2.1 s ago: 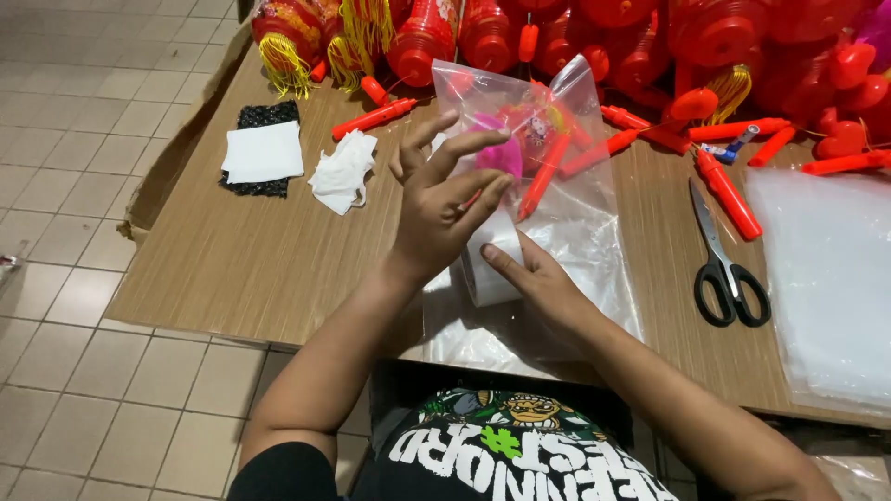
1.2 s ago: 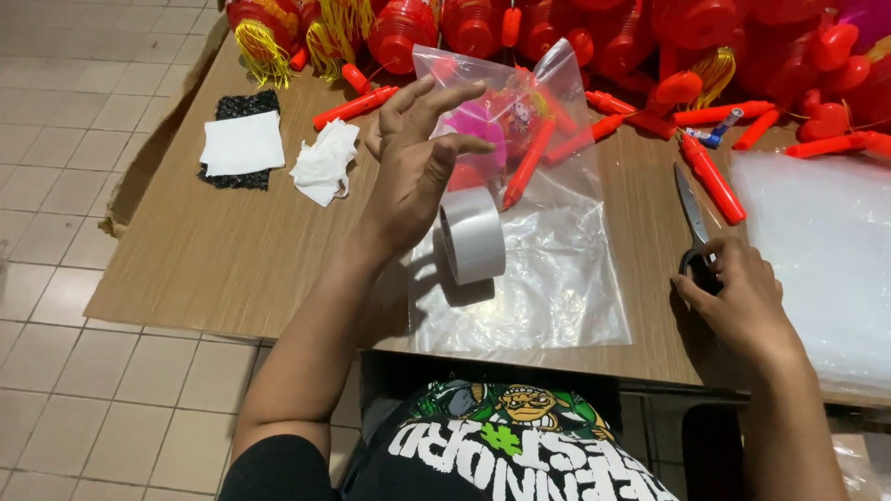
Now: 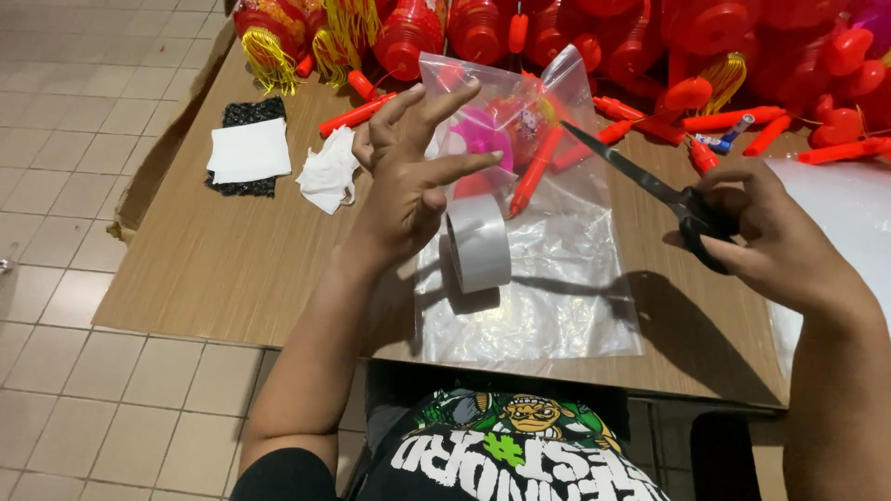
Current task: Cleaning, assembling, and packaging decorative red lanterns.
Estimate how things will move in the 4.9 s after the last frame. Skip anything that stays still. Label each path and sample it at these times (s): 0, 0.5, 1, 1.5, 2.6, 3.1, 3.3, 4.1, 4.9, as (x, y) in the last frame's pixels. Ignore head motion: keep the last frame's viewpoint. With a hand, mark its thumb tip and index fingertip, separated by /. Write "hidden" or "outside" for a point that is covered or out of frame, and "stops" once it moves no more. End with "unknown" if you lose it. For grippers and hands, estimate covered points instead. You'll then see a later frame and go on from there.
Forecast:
roll of clear tape: (477, 244) (478, 245) (475, 247) (471, 243) (482, 252) (296, 260) (287, 265) stops
black-handled scissors: (672, 200) (607, 195) (576, 177) (582, 182) (667, 238) (655, 245) (654, 248) (660, 258) (660, 258)
clear plastic bag with lantern inside: (525, 203) (525, 203) (525, 203) (525, 203) (525, 203) (525, 203) (525, 203) (518, 211) (496, 266)
left hand: (436, 193)/(500, 165) (431, 193)/(504, 165) (412, 190)/(506, 176) (401, 183)/(506, 166) (506, 306)/(434, 207) (340, 292)/(273, 178) (323, 283)/(267, 185) (429, 265)/(444, 215) (383, 368)/(416, 295)
right hand: (690, 237)/(704, 190) (628, 243)/(627, 177) (613, 234)/(603, 159) (621, 228)/(613, 166) (685, 265)/(690, 244) (676, 270)/(674, 249) (673, 270)/(672, 250) (614, 246)/(596, 226) (603, 404)/(573, 310)

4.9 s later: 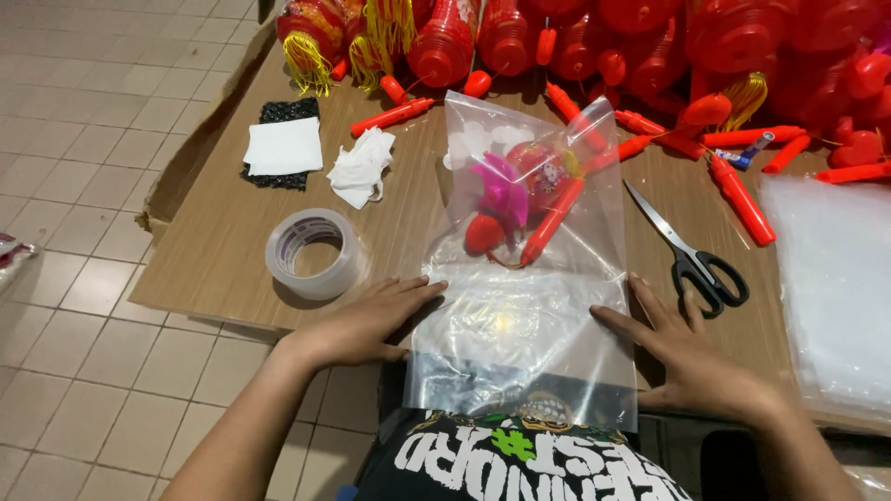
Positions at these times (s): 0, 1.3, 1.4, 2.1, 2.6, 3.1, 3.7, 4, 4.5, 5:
clear plastic bag with lantern inside: (529, 257) (547, 200) (549, 202) (550, 194) stops
left hand: (408, 356)/(444, 287) (512, 236)/(502, 185) (541, 239)/(538, 184) (553, 211)/(546, 147) (549, 209)/(541, 139) (550, 219)/(552, 191) (558, 227)/(552, 193) (557, 227)/(553, 193) (561, 232)/(553, 197) (561, 234)/(555, 199)
right hand: (621, 405)/(595, 311) (647, 254)/(644, 254) (647, 253)/(643, 253) (616, 177)/(624, 161) (560, 162)/(562, 154) (569, 130)/(581, 124) (545, 162)/(549, 144) (541, 171)/(548, 152) (550, 154)/(556, 145) (555, 162)/(560, 149)

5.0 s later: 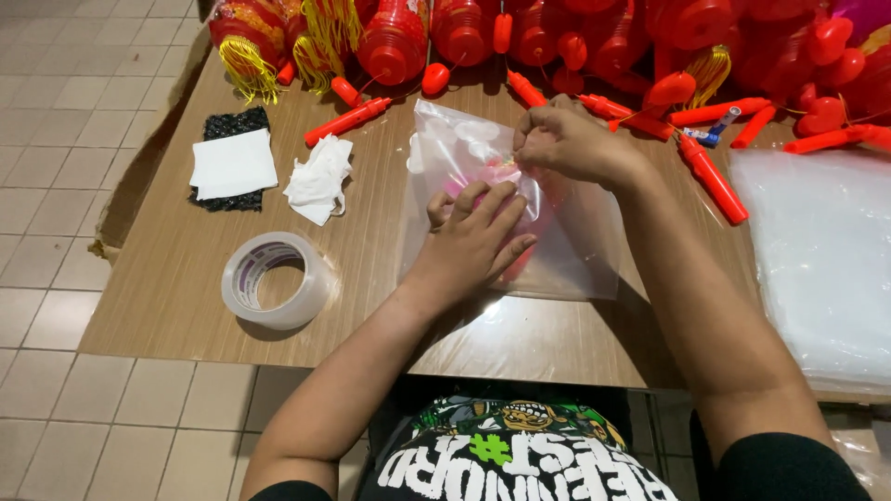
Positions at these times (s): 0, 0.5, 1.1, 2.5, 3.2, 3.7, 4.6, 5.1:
roll of clear tape: (277, 281) (277, 281) (277, 281) (277, 281) (277, 281) (277, 281) (278, 274) (320, 278)
clear plastic bag with lantern inside: (512, 203) (515, 208) (583, 191) (578, 213) (498, 196) stops
small round white label: hidden hidden hidden hidden hidden (490, 132) (499, 148) (499, 148)
left hand: (532, 241)/(523, 204) (467, 204)/(446, 166) (531, 292)/(509, 241) (452, 115)/(450, 116) (498, 134)/(498, 132) (502, 127)/(503, 110) (329, 280)/(307, 282) (291, 276)/(306, 280)
right hand: (520, 162)/(524, 146) (588, 138)/(601, 126) (664, 169)/(687, 159) (679, 174)/(705, 168) (585, 166)/(604, 146) (562, 183)/(602, 142) (596, 167)/(639, 138) (550, 203)/(574, 175)

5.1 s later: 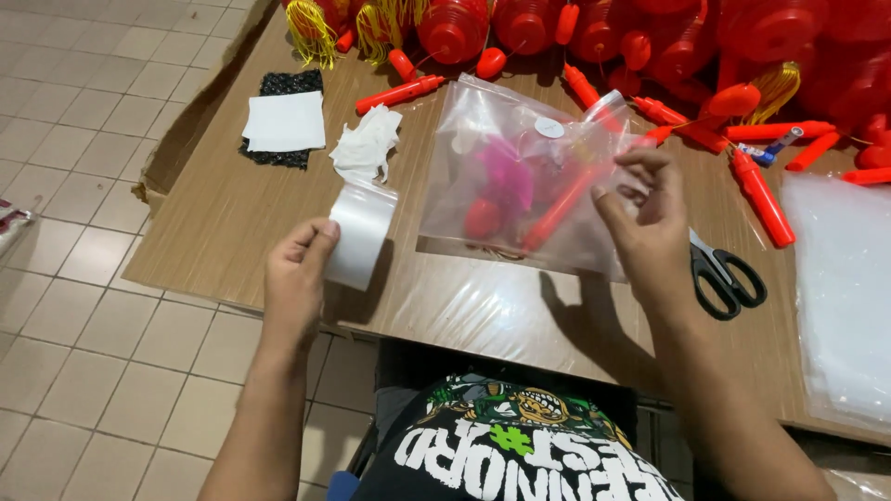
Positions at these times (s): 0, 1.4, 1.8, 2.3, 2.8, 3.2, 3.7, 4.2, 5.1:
roll of clear tape: (358, 234) (534, 283) (537, 287) (538, 288) (538, 286) (536, 287) (559, 300) (554, 290) (558, 277)
left hand: (332, 227)/(344, 234) (552, 228)/(543, 255) (534, 220)/(550, 251) (506, 235)/(561, 224) (523, 230)/(565, 238) (563, 249)/(567, 242) (573, 295)/(600, 285) (614, 253)/(625, 239) (556, 194)/(604, 190)
right hand: (595, 188)/(624, 162) (529, 330)/(550, 286) (559, 248)/(561, 239) (552, 243)/(563, 238) (549, 245)/(581, 209) (512, 340)/(517, 309) (563, 335)/(541, 330) (558, 295)/(535, 277) (707, 296)/(717, 274)

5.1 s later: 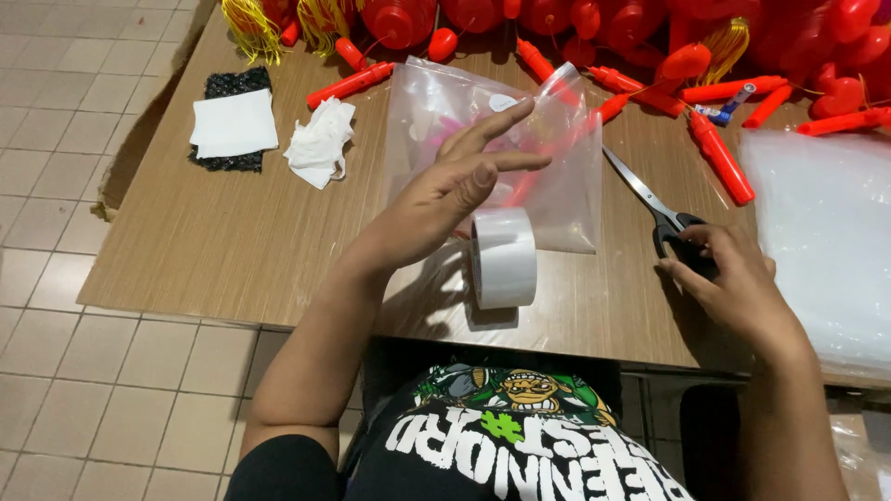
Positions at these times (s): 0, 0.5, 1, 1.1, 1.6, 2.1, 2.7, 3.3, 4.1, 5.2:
roll of clear tape: (503, 257) (501, 259) (502, 258) (502, 259) (505, 256) (505, 256) (505, 256) (504, 258) (502, 262) (271, 203)
black-handled scissors: (665, 218) (668, 225) (719, 211) (708, 206) (679, 207) (652, 191) (650, 186) (656, 187) (692, 194) (663, 205)
left hand: (493, 172)/(548, 164) (511, 165)/(544, 163) (469, 134)/(547, 174) (470, 131)/(547, 174) (463, 139)/(549, 149) (458, 164)/(554, 174) (458, 164)/(556, 179) (457, 161)/(555, 177) (513, 319)/(472, 186) (356, 224)/(301, 121)
right hand: (673, 261)/(682, 238) (683, 263)/(697, 235) (702, 269)/(734, 199) (708, 263)/(729, 186) (698, 274)/(705, 192) (686, 248)/(672, 165) (688, 242)/(673, 160) (691, 236)/(679, 168) (712, 221)/(720, 185) (674, 222)/(689, 202)

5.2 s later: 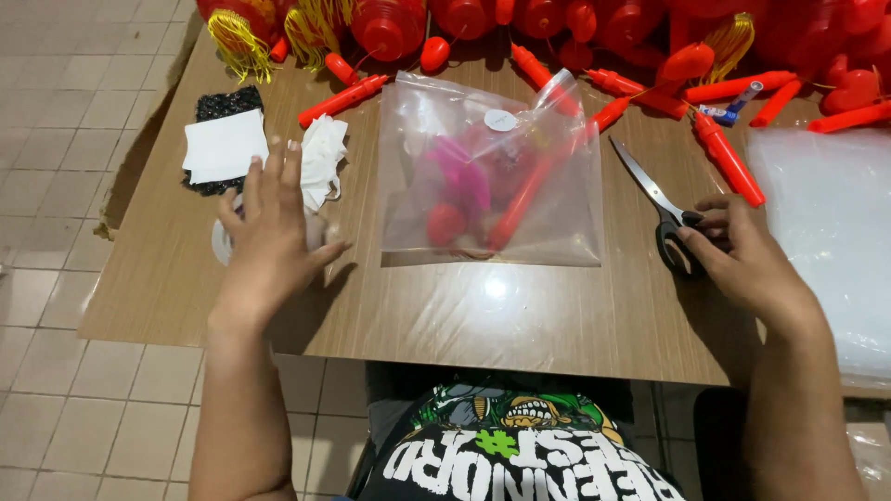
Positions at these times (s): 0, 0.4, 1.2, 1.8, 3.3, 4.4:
black-handled scissors: (670, 213) hidden hidden (696, 224) stops
left hand: (353, 248)/(291, 148) (405, 228)/(468, 140) (368, 112)/(486, 57) (369, 106)/(429, 37) (483, 160)/(471, 80) (485, 180)/(482, 90)
right hand: (683, 230)/(697, 209) (582, 179)/(576, 139) (532, 80)/(535, 45) (536, 34)/(549, 22) (492, 134)/(500, 112) (496, 147)/(501, 122)

